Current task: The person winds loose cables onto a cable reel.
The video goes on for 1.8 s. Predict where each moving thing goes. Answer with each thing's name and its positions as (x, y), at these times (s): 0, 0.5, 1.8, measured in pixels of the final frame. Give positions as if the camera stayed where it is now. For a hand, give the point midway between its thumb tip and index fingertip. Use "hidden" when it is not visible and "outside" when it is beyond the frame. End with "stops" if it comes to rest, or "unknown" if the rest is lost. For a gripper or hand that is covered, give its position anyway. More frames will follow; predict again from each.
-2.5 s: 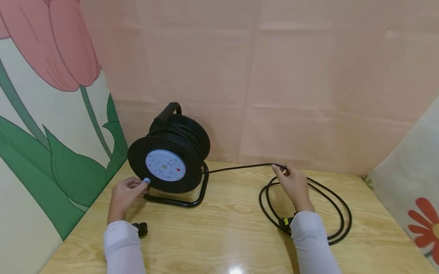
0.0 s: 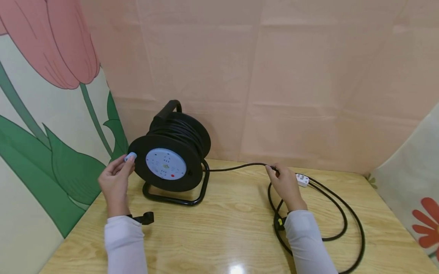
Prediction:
black cable with white plug: (307, 204) (313, 206) (315, 207)
left hand: (141, 156) (142, 152) (153, 144)

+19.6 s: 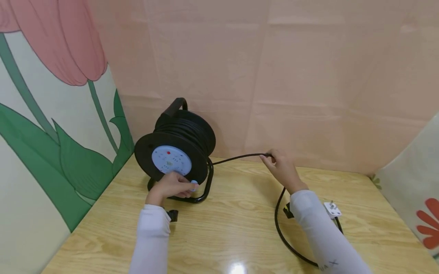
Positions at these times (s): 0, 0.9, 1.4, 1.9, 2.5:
black cable with white plug: (286, 198) (290, 199) (301, 195) (308, 182) (287, 164)
left hand: (206, 189) (199, 191) (198, 191) stops
right hand: (274, 158) (288, 175) (294, 177) (306, 176) (311, 169)

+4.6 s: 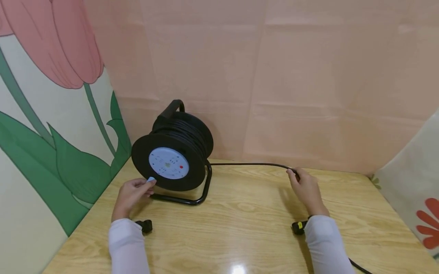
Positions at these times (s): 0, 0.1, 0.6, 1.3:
black cable with white plug: (289, 169) (290, 169) (279, 168) (307, 177)
left hand: (165, 183) (164, 182) (157, 176) (153, 169)
right hand: (299, 173) (299, 172) (296, 173) (309, 180)

